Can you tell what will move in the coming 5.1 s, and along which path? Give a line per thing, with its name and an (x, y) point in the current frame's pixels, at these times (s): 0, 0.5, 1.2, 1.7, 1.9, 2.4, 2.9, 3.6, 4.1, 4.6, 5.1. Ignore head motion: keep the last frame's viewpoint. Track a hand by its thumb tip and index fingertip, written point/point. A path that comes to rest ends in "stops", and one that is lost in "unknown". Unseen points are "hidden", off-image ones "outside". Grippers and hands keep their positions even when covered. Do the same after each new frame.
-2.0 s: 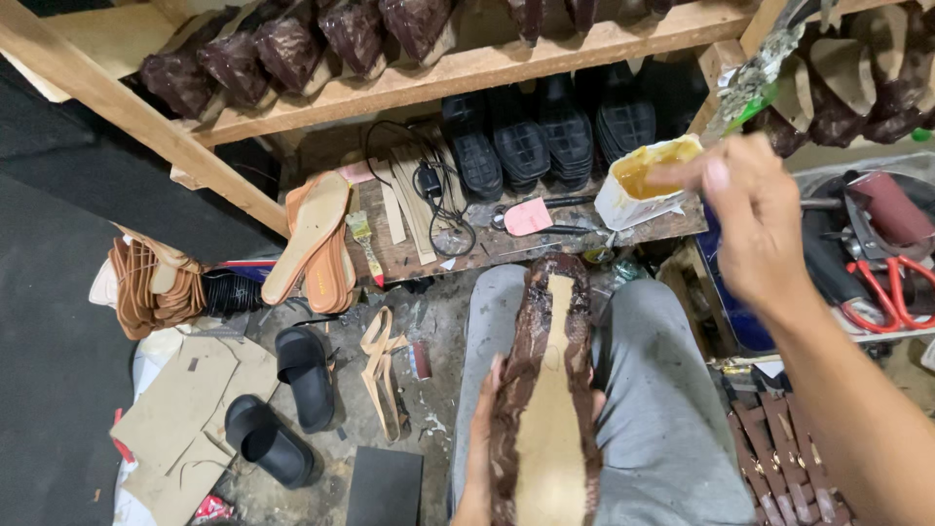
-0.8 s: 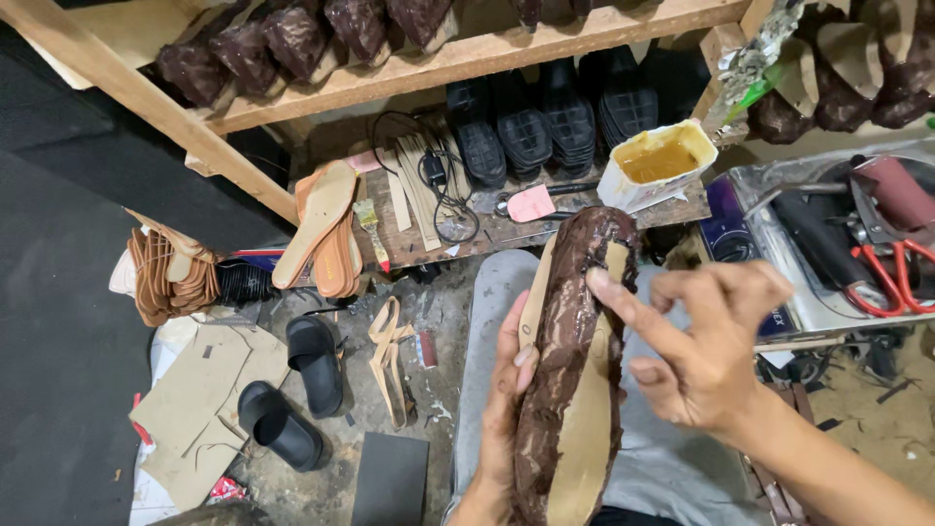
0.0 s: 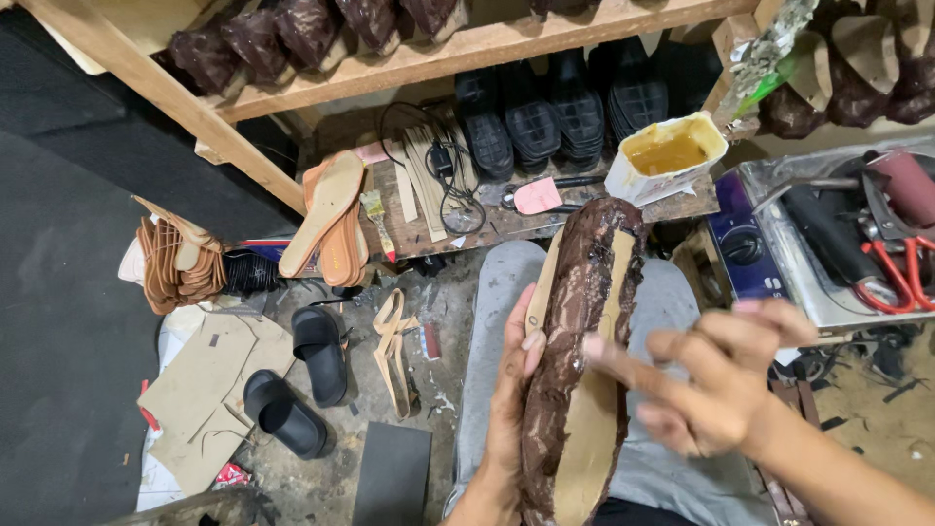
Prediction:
brown shoe upper on a last with tan insole: (581, 365) (579, 359) (573, 359) (540, 327) (538, 323) (568, 315) (585, 341) (586, 357) (579, 357) (577, 352) (578, 348)
left hand: (527, 338)/(538, 287) (527, 336)/(536, 280) (516, 327)/(532, 285) (483, 310)/(536, 284) (487, 310)/(512, 272) (524, 314)/(534, 259) (534, 336)/(549, 274) (539, 345)/(553, 280) (538, 347)/(545, 282) stops
right hand: (635, 413)/(597, 346) (614, 412)/(580, 361) (614, 320)/(586, 284) (643, 157)/(667, 153) (648, 150)/(685, 160) (610, 338)/(574, 273) (633, 395)/(593, 318) (635, 447)/(587, 373) (624, 450)/(582, 392) (631, 407)/(586, 364) (636, 366)/(594, 329)

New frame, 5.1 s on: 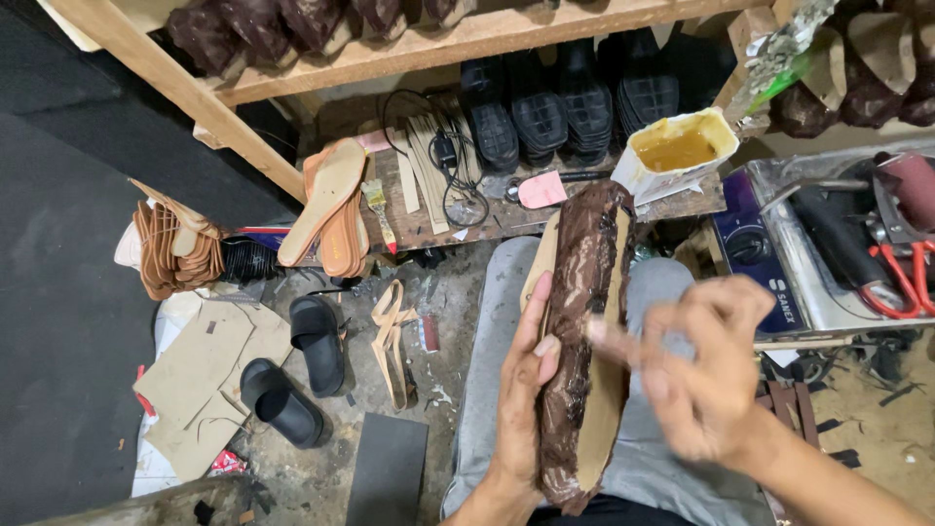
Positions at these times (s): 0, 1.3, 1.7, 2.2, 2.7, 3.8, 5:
brown shoe upper on a last with tan insole: (586, 348) (536, 329) (564, 317) (581, 341) (584, 357) (579, 392) (455, 328)
left hand: (543, 347)/(552, 274) (483, 316)/(528, 278) (516, 304)/(532, 257) (534, 329)/(548, 272) (536, 344)/(558, 285) (504, 363)/(569, 300) (495, 362)/(407, 310)
right hand: (646, 368)/(603, 329) (660, 150)/(701, 158) (687, 310)/(618, 284) (622, 438)/(587, 357) (621, 462)/(582, 395) (783, 228)/(718, 175) (653, 143)/(680, 142)

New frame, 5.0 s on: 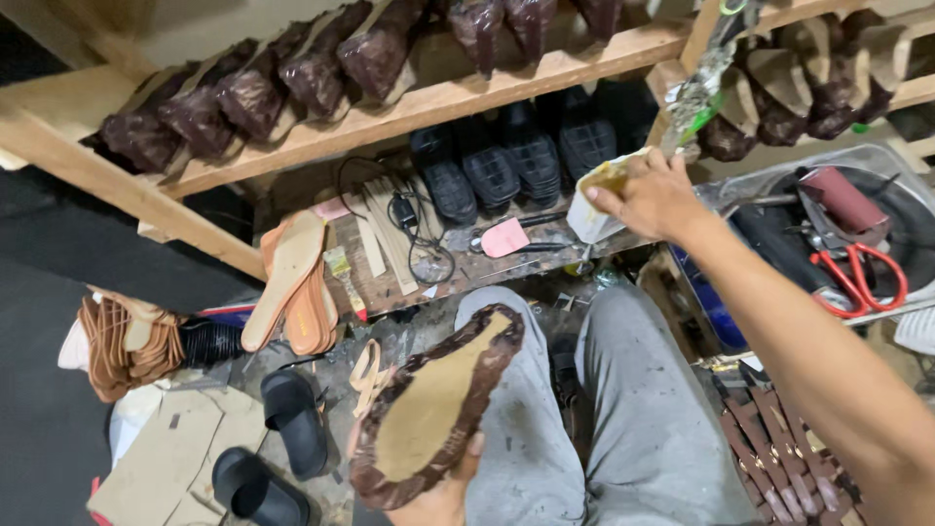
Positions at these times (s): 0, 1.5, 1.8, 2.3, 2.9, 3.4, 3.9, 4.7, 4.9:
brown shoe upper on a last with tan insole: (435, 405) (569, 412) (568, 408) (555, 402) (518, 395) (576, 389) (571, 417) (574, 421) (564, 417)
left hand: (481, 436)/(382, 393) (619, 450)/(535, 413) (614, 442)/(530, 406) (597, 439)/(517, 395) (580, 424)/(478, 395) (618, 427)/(547, 392) (614, 447)/(542, 411) (621, 464)/(545, 426) (613, 457)/(531, 417)
right hand: (599, 187)/(623, 182) (658, 472)/(595, 411) (639, 448)/(586, 395) (708, 298)/(654, 291) (617, 192)/(636, 199) (609, 459)/(582, 390) (678, 469)/(598, 420) (653, 453)/(594, 413) (661, 447)/(614, 424)

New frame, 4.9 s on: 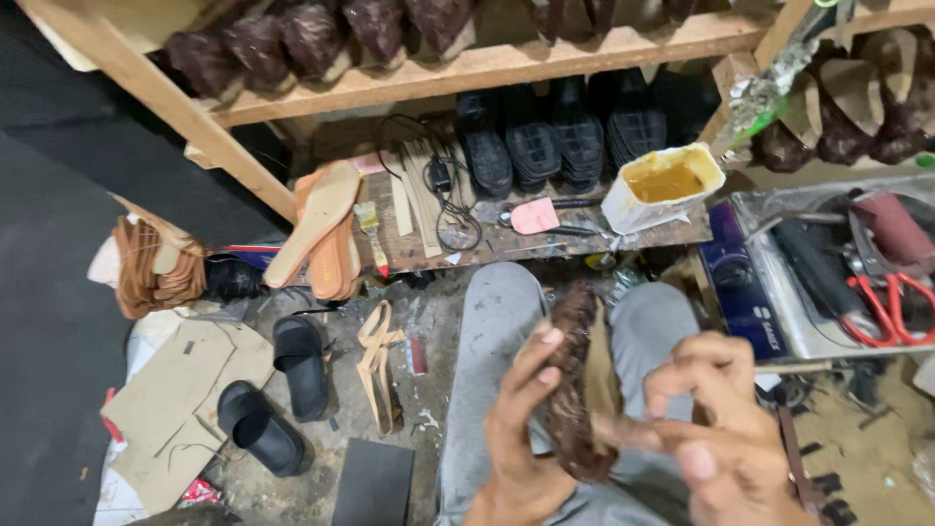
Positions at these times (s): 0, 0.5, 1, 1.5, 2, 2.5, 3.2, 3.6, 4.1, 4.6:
brown shoe upper on a last with tan insole: (583, 383) (542, 367) (582, 354) (595, 373) (593, 380) (593, 380) (572, 358) (578, 353) (615, 382) (609, 407)
left hand: (623, 430)/(553, 375) (594, 406)/(497, 358) (619, 397)/(547, 352) (628, 416)/(566, 364) (629, 428)/(566, 366) (628, 430)/(569, 359) (614, 399)/(528, 336) (621, 394)/(543, 336) (652, 427)/(584, 359) (645, 464)/(575, 359)
right hand: (683, 417)/(635, 393) (653, 175)/(677, 173) (670, 391)/(600, 331) (681, 441)/(616, 384) (678, 449)/(619, 389) (665, 440)/(608, 379) (659, 174)/(667, 174) (692, 255)/(660, 260) (700, 441)/(639, 368) (698, 454)/(626, 382)

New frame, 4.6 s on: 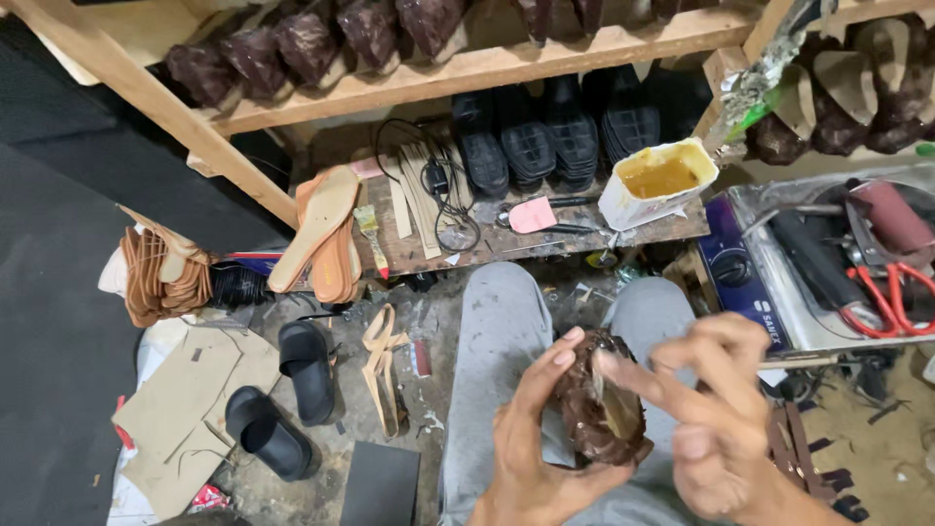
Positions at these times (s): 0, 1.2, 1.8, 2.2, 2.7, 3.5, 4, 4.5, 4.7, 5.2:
brown shoe upper on a last with tan insole: (600, 399) (620, 432) (610, 428) (612, 439) (603, 438) (594, 385) (579, 379) (542, 365) (513, 380) (576, 384)
left hand: (638, 454)/(566, 351) (649, 488)/(582, 340) (626, 484)/(593, 343) (621, 485)/(605, 350) (604, 468)/(602, 362) (633, 449)/(568, 322) (610, 437)/(549, 327) (541, 419)/(479, 324) (446, 369)/(465, 323) (533, 363)/(527, 306)
right hand: (683, 439)/(615, 372) (675, 439)/(626, 369) (660, 413)/(620, 341) (655, 418)/(618, 344) (652, 415)/(613, 362) (719, 430)/(649, 366) (640, 424)/(593, 371) (725, 188)/(683, 187) (655, 172)/(660, 169) (682, 267)/(639, 254)

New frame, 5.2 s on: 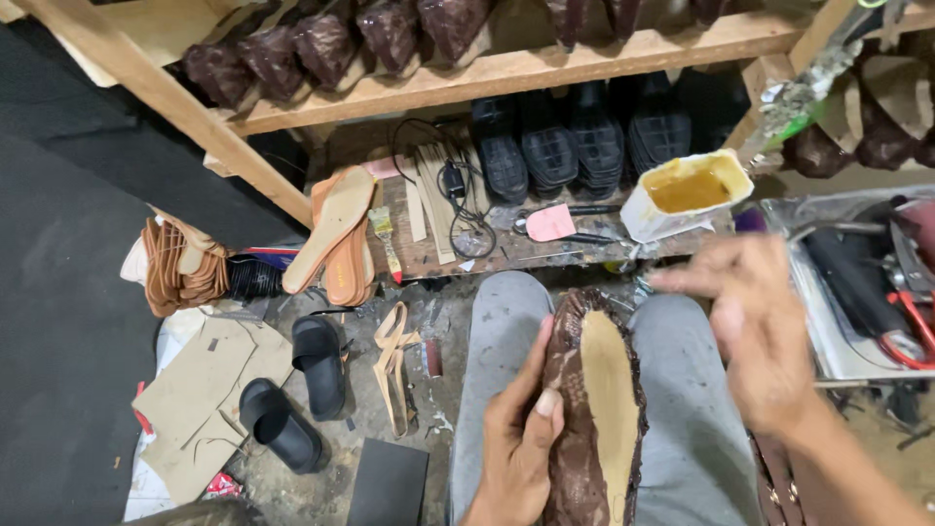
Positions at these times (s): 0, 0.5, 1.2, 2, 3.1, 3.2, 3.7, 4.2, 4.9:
brown shoe upper on a last with tan insole: (593, 421) (629, 449) (631, 462) (605, 452) (612, 436) (617, 442) (618, 454) (618, 439) (580, 411)
left hand: (548, 399)/(544, 331) (595, 422)/(586, 340) (589, 424)/(598, 352) (552, 390)/(587, 354) (585, 472)/(578, 377) (589, 478)/(582, 381) (593, 488)/(588, 391) (572, 446)/(578, 362) (517, 411)/(538, 360)
right hand: (716, 309)/(666, 286) (709, 452)/(658, 354) (712, 484)/(651, 407) (687, 451)/(646, 407) (692, 457)/(648, 358) (707, 458)/(656, 366) (700, 439)/(658, 365) (700, 500)/(645, 422) (677, 187)/(698, 193)

